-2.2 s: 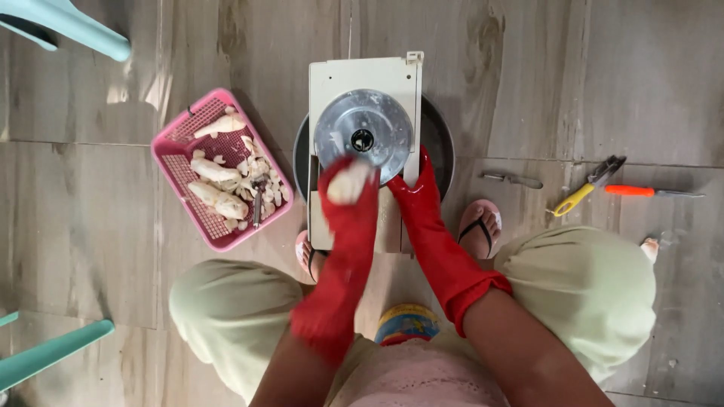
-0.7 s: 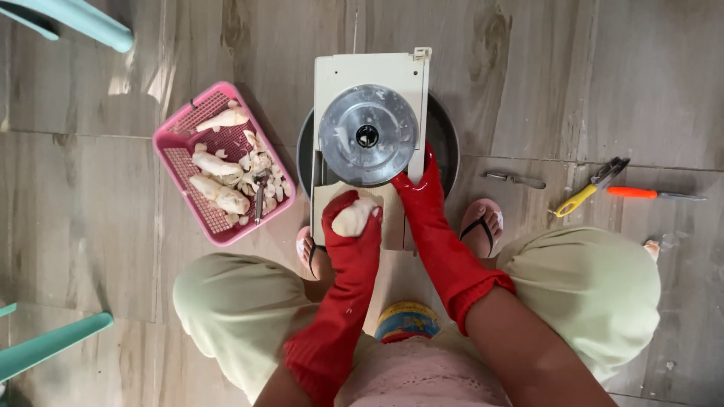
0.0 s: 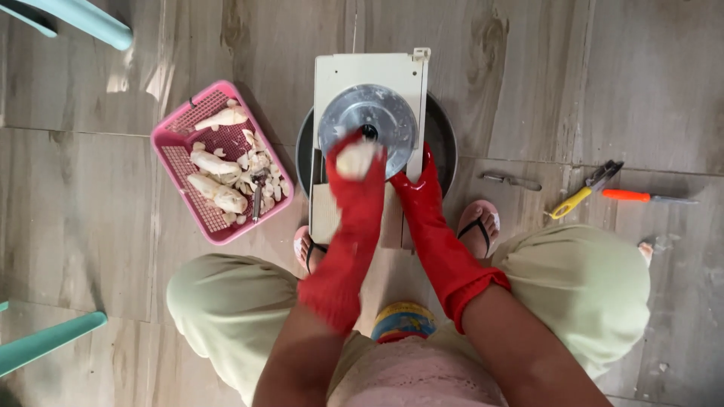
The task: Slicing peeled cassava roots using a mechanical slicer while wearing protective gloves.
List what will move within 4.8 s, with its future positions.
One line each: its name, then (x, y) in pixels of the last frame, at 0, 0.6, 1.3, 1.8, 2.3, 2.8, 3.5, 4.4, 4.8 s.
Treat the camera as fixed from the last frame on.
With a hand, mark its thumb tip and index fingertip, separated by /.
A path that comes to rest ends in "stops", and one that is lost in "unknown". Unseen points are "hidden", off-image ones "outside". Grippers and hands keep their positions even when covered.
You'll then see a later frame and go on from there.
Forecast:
peeled white cassava root: (356, 158) (352, 211) (360, 151) (360, 150) (357, 157) (355, 179) (353, 180) (356, 180) (356, 207)
left hand: (384, 161)/(364, 143) (383, 200)/(368, 193) (390, 149)/(368, 139) (390, 149)/(369, 131) (382, 158)/(364, 138) (384, 172)/(357, 156) (378, 177)/(362, 163) (371, 181)/(365, 173) (382, 198)/(355, 179)

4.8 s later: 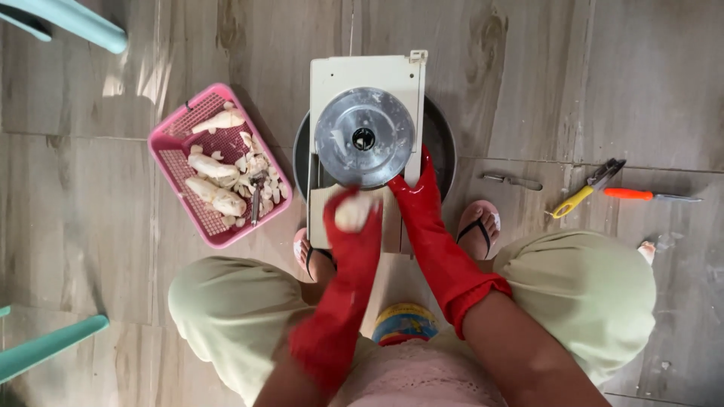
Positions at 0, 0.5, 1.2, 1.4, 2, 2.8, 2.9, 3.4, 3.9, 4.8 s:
peeled white cassava root: (353, 211) (354, 188) (355, 139) (363, 156) (375, 190) (378, 149) (374, 184) (373, 200) (383, 209) (379, 174)
left hand: (379, 201)/(351, 182) (380, 186)/(354, 168) (379, 140)/(349, 119) (379, 163)/(355, 118) (390, 201)/(383, 160) (404, 149)/(391, 137) (401, 175)/(388, 163) (397, 185)/(386, 176) (407, 194)/(398, 198) (397, 154)/(392, 159)
right hand: (385, 158)/(425, 143) (383, 158)/(424, 141) (385, 155)/(425, 138) (386, 149)/(426, 130) (399, 155)/(432, 134) (398, 159)/(429, 134) (396, 159)/(429, 137) (394, 162)/(429, 141) (396, 154)/(432, 137) (403, 166)/(436, 144)

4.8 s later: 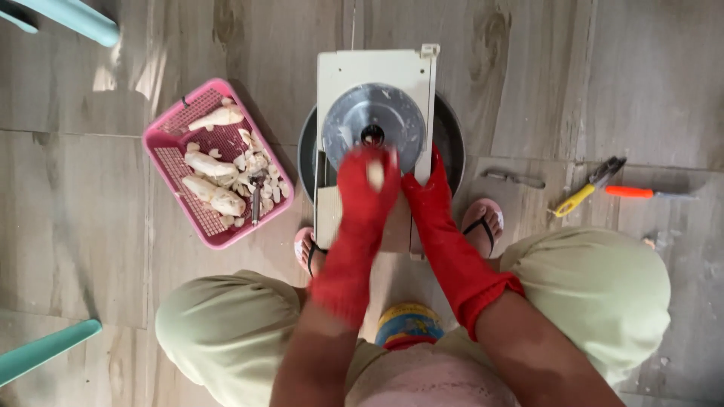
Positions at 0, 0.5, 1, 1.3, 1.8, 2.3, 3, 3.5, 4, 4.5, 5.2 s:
peeled white cassava root: (376, 173) (373, 196) (368, 214) (369, 150) (365, 163) (361, 189) (361, 163) (359, 141) (361, 151) (363, 156) (358, 176)
left hand: (394, 152)/(389, 157) (394, 170)/(389, 174) (392, 182)/(386, 184) (387, 134)/(382, 142) (384, 145)/(379, 149) (380, 164)/(373, 166) (378, 142)/(374, 147) (375, 132)/(369, 134) (378, 131)/(373, 137) (383, 142)/(376, 143) (378, 153)/(370, 156)
right hand: (400, 163)/(433, 140) (398, 163)/(434, 141) (396, 161)/(434, 141) (395, 163)/(428, 137) (394, 163)/(428, 139) (392, 161)/(428, 140) (390, 162)/(425, 137) (389, 160)/(425, 136) (390, 157)/(426, 135) (390, 161)/(427, 139) (385, 158)/(422, 137)

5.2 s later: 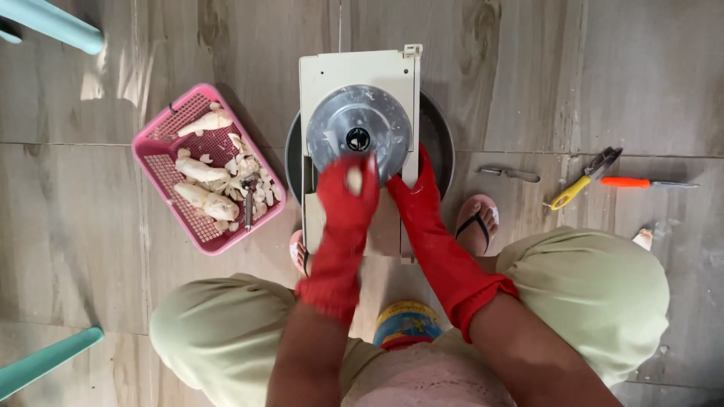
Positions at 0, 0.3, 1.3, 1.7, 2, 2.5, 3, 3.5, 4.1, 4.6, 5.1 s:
peeled white cassava root: (354, 180) (356, 205) (355, 216) (356, 203) (356, 148) (359, 150) (355, 155) (356, 168) (356, 204) (357, 194) (357, 177)
left hand: (374, 156)/(367, 160) (373, 175)/(367, 178) (373, 186)/(367, 190) (374, 171)/(369, 175) (373, 132)/(367, 139) (377, 130)/(370, 136) (370, 141)/(365, 144) (374, 151)/(367, 156) (372, 176)/(369, 185) (371, 171)/(368, 181) (371, 155)/(367, 164)

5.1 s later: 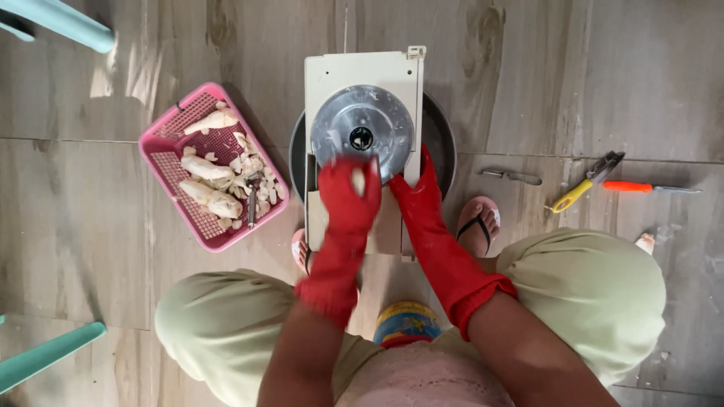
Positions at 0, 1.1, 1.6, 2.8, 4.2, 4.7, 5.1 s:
peeled white cassava root: (359, 181) (359, 140) (363, 149) (365, 156) (378, 154) (379, 146) (372, 177)
left hand: (372, 159)/(368, 168) (374, 125)/(368, 138) (377, 133)/(372, 146) (379, 139)/(373, 152) (380, 170)/(371, 151) (379, 165)/(370, 144) (376, 188)/(366, 169)
right hand: (384, 162)/(423, 141) (385, 164)/(422, 139) (384, 162)/(420, 138) (385, 163)/(421, 139) (392, 154)/(424, 125) stops

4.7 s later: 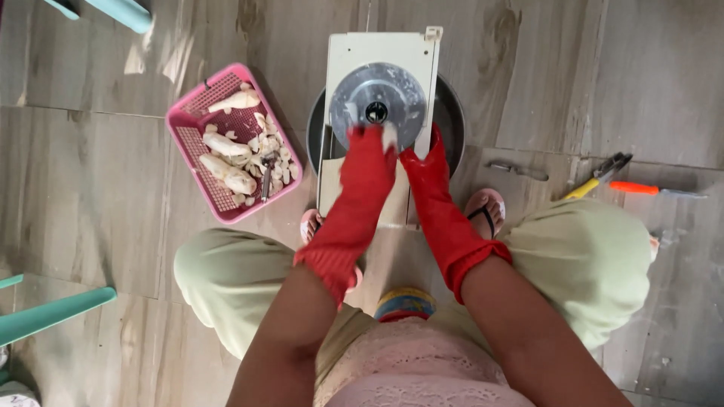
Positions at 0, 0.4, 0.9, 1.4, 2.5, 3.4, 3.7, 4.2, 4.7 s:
peeled white cassava root: (389, 137) (380, 165) (383, 153) (383, 137) (388, 136) (377, 201) (396, 146) (390, 134) (391, 148)
left hand: (387, 154)/(381, 135) (383, 175)/(375, 158) (385, 162)/(377, 142) (384, 149)/(372, 131) (386, 145)/(377, 119) (379, 189)/(372, 164) (387, 162)/(380, 129) (384, 150)/(374, 123) (386, 162)/(378, 135)

